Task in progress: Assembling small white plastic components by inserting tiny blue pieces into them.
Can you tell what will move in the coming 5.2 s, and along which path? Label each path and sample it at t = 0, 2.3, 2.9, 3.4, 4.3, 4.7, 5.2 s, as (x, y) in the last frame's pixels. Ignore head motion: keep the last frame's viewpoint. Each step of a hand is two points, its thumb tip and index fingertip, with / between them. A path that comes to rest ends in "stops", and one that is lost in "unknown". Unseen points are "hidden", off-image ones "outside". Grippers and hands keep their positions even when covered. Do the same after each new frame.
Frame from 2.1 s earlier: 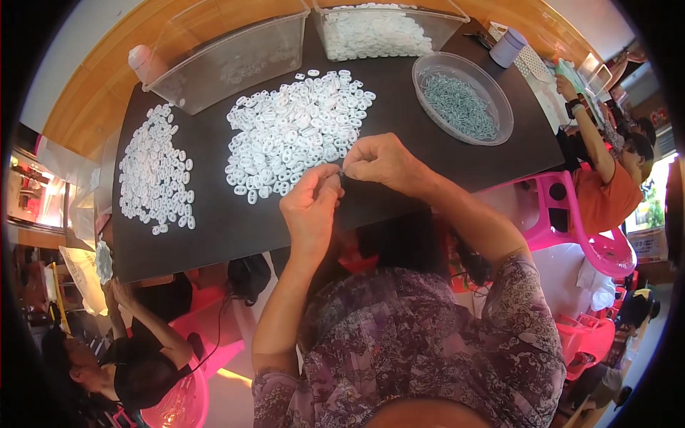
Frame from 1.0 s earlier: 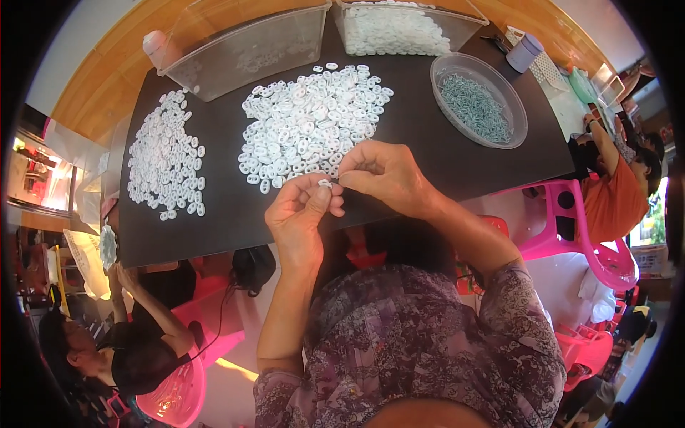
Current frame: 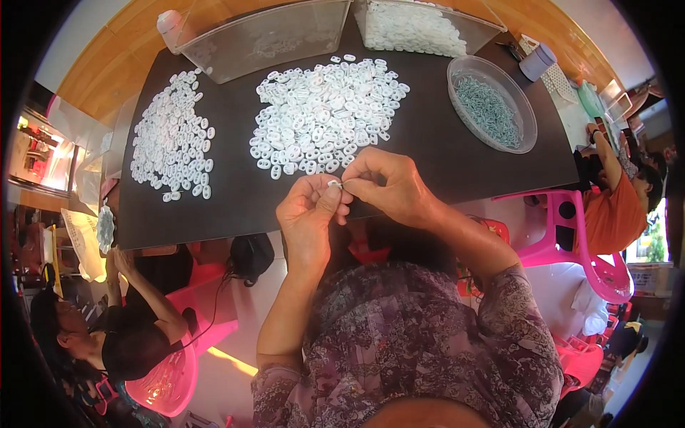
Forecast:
white oval plastic piece: (334, 184) (320, 193) (320, 196) (309, 194) stops
white oval two-hole plastic shell: (348, 160) (348, 160) (348, 160) (348, 160) (348, 160) (348, 160) (363, 174)
left hand: (336, 184)/(338, 183) (322, 193)/(325, 191) (322, 196)/(327, 194) (309, 194)/(312, 189) (309, 196)/(310, 194) stops
right hand: (351, 185)/(351, 183) (337, 190)/(335, 195) (334, 193)/(333, 198) (309, 395)/(307, 374) (350, 249)/(355, 244) (371, 164)/(366, 157) (368, 178)/(365, 167)

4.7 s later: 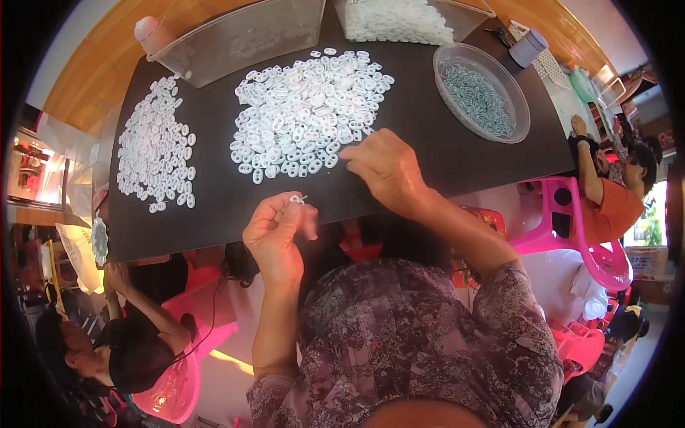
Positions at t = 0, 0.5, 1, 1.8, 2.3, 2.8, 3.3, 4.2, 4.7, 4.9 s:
white oval plastic piece: (295, 200) (295, 201) (297, 200) (301, 199) (304, 198) (303, 198) (302, 198) (307, 199) (310, 201) (313, 201)
white oval two-hole plastic shell: (331, 160) (347, 174) (347, 174) (337, 191) (331, 192) (324, 186) (317, 188) (310, 193) stops
right hand: (355, 162)/(349, 155) (353, 177)/(349, 166) (356, 178)/(353, 167) (344, 190)/(344, 183) (337, 193)/(330, 184) (328, 188)/(319, 180) (326, 184)/(318, 180) (322, 190)/(313, 185) (326, 187)/(319, 188) (326, 189)/(321, 190)

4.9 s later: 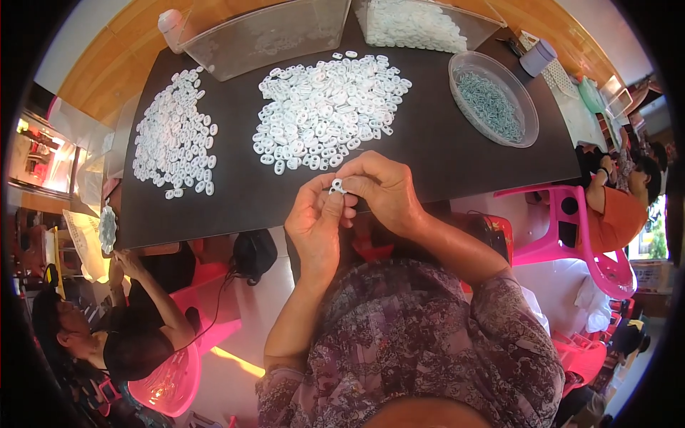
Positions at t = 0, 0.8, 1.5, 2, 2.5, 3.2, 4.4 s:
white oval plastic piece: (334, 192) (339, 185) (348, 192) (343, 194) (343, 198) (346, 203) hidden
white oval two-hole plastic shell: (337, 185) (343, 183) (348, 185) (344, 188) (344, 195) (347, 203) hidden
left hand: (339, 190)/(335, 177) (340, 184)/(339, 174) (340, 189)/(341, 174) (335, 194)/(332, 181) (333, 203)/(331, 186) (334, 206)/(336, 197) (333, 168)/(336, 159)
right hand: (347, 181)/(342, 181) (353, 189)/(347, 179) (356, 200)/(352, 180) (352, 202)/(349, 180) (341, 210)/(349, 184) (344, 207)/(351, 192) (389, 101)/(385, 96)

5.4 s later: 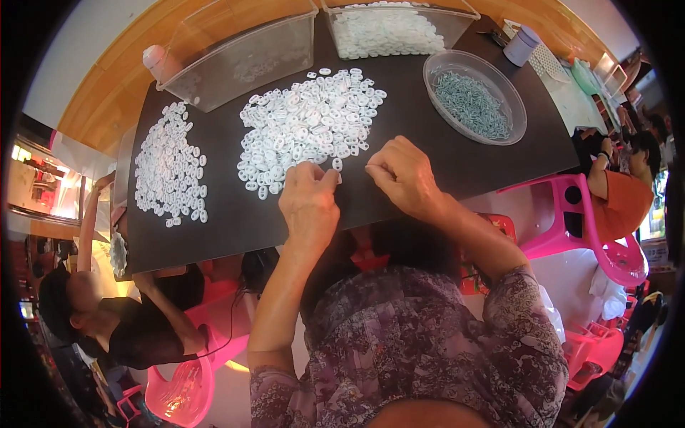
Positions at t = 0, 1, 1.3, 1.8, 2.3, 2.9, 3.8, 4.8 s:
white oval plastic piece: hidden hidden (343, 185) (343, 194) (336, 200) (331, 205) (334, 210) (327, 209)
tiny blue metal spring: hidden hidden (362, 187) (353, 194) (343, 201) (341, 204) hidden hidden
left hand: (326, 188)/(335, 176) (339, 193)/(344, 186) (340, 187)/(340, 179) (344, 195)/(345, 189) (334, 201)/(338, 198) (335, 207)/(335, 200) (336, 215)/(333, 208) (329, 215)/(327, 206)
right hand: (374, 166)/(379, 168) (376, 189)/(374, 181) (368, 193)/(366, 184) (353, 197)/(353, 184) (351, 206)/(349, 200) (346, 207)/(346, 198) (344, 207)/(342, 201) (339, 205)/(337, 204)

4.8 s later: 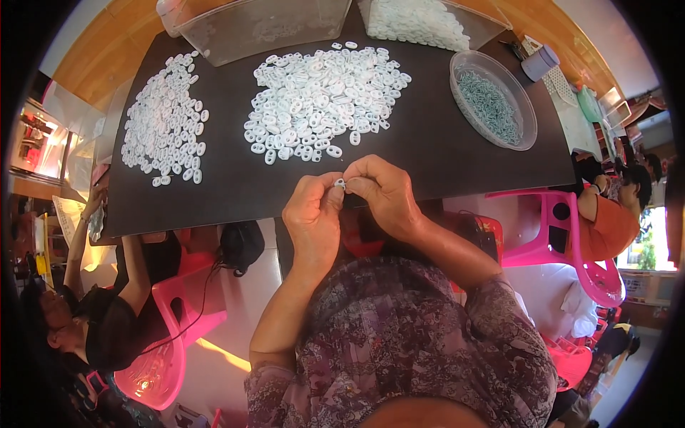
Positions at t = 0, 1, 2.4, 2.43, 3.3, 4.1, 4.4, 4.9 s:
white oval plastic piece: (339, 183) (319, 179) (324, 175) (324, 176) (333, 179) (325, 183) stops
tiny blue metal spring: hidden (326, 174) (332, 171) (332, 172) (340, 178) stops
white oval two-hole plastic shell: (334, 152) (330, 151) (353, 170) (353, 172) (345, 176) (342, 179) (344, 177) (346, 174)
left hand: (340, 190)/(339, 180) (318, 180)/(319, 173) (325, 178)/(323, 163) (325, 178)/(324, 163) (334, 181)/(336, 173) (325, 185)/(326, 176) (332, 186)/(334, 178) (330, 187)/(330, 176)
right hand: (353, 181)/(350, 179) (342, 155)/(342, 155) (359, 162)/(351, 166) (359, 162)/(351, 168) (354, 164)/(346, 165) (351, 178)/(344, 176) (352, 175)/(346, 173) (353, 171)/(346, 164)

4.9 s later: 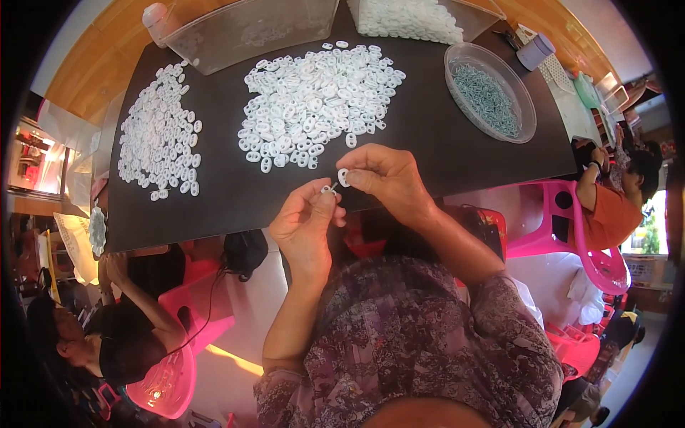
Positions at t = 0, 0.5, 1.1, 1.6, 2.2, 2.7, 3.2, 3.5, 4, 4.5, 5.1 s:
white oval plastic piece: (326, 190) (329, 192) (327, 194) (329, 193) (335, 189) (336, 186) (336, 181) (343, 183) (343, 187) (340, 190) (340, 195)
white oval two-hole plastic shell: (344, 178) (341, 180) (339, 181) (335, 186) (337, 183) (339, 180) (340, 178) (343, 177) (344, 180) (342, 186) (340, 193)
left hand: (328, 192)/(327, 181) (331, 194)/(330, 182) (329, 195)/(328, 185) (330, 195)/(330, 186) (338, 192)/(331, 173) (340, 186)/(334, 170) (335, 180)/(335, 168) (334, 176)/(335, 168) (337, 186)/(337, 171) (329, 191)/(329, 178) (329, 196)/(331, 184)
right hand: (350, 174)/(342, 168) (348, 176)/(340, 172) (347, 178)/(341, 173) (344, 182)/(336, 176) (348, 178)/(341, 174) (350, 178)/(344, 172) (350, 188)/(346, 174) (351, 186)/(348, 169) (351, 192)/(352, 173) (346, 196)/(347, 175) (346, 196)/(348, 181)

